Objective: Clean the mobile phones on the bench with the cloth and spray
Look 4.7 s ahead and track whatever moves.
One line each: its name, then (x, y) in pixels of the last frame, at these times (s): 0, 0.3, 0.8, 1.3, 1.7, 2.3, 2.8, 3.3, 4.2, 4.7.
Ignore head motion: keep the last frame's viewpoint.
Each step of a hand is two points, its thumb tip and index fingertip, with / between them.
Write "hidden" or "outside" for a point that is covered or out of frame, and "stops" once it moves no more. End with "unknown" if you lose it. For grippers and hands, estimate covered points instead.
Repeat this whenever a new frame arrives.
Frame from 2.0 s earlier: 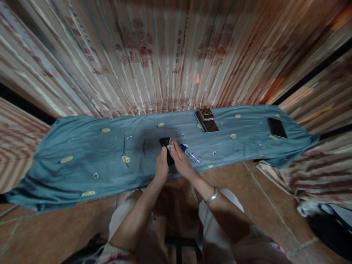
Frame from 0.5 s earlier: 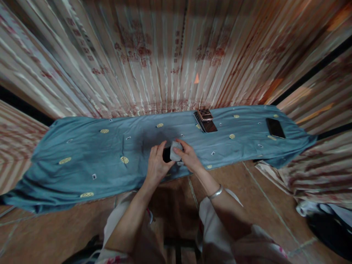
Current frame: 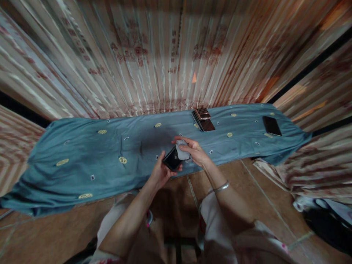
black mobile phone: (173, 159) (178, 159) (177, 154) (162, 145) (166, 147) (174, 154) (163, 146) (163, 146) (169, 156) (171, 158)
small grey cleaning cloth: (183, 150) (184, 149) (180, 142) (162, 157) (167, 150) (175, 142) (162, 152) (168, 150) (169, 151) (172, 150)
left hand: (166, 149)/(178, 156) (174, 153)/(182, 157) (177, 156)/(180, 154) (160, 145)/(164, 148) (166, 149)/(164, 142) (170, 151)/(173, 145) (162, 147)/(161, 141) (159, 146)/(164, 145) (168, 151)/(168, 145) (171, 153)/(171, 147)
right hand: (179, 147)/(175, 138) (183, 142)/(178, 134) (179, 141)/(175, 136) (168, 158)/(159, 147) (170, 153)/(161, 146) (179, 141)/(173, 135) (167, 155)/(161, 144) (172, 151)/(164, 143) (173, 152)/(163, 143) (176, 149)/(166, 141)

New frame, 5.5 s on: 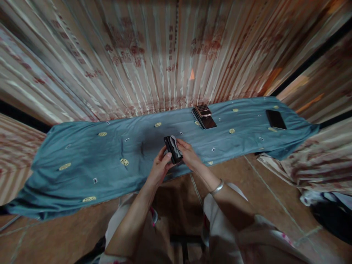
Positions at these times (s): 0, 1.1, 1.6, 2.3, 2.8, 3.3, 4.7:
black mobile phone: (172, 150) (169, 153) (164, 155) (147, 150) (151, 150) (158, 148) (197, 128)
small grey cleaning cloth: (175, 146) (172, 148) (173, 161) (166, 155) (173, 152) (173, 153) (206, 145)
left hand: (172, 153)/(171, 146) (171, 158)/(162, 145) (166, 159)/(156, 143) (154, 157)/(143, 142) (149, 152)/(150, 150) (158, 151)/(157, 144) (176, 146)/(174, 139)
right hand: (175, 142)/(169, 139) (172, 150)/(165, 150) (164, 156)/(163, 158) (165, 154)/(161, 155) (171, 145)/(169, 154) (165, 160)/(164, 148) (203, 131)/(206, 136)

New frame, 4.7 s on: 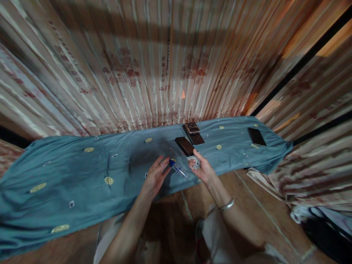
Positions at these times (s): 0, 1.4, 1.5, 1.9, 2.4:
black mobile phone: (185, 146) (198, 139) stops
small grey cleaning cloth: (194, 162) (200, 153) (201, 153) (202, 154) (164, 164)
left hand: (165, 164)/(164, 157) (167, 169)/(165, 164) (167, 169)/(165, 164) (167, 169)/(165, 164) (163, 169)/(155, 162)
right hand: (191, 149)/(194, 153) (201, 141)/(201, 147) (200, 141)/(200, 147) (203, 143)/(201, 149) (168, 154)/(163, 152)

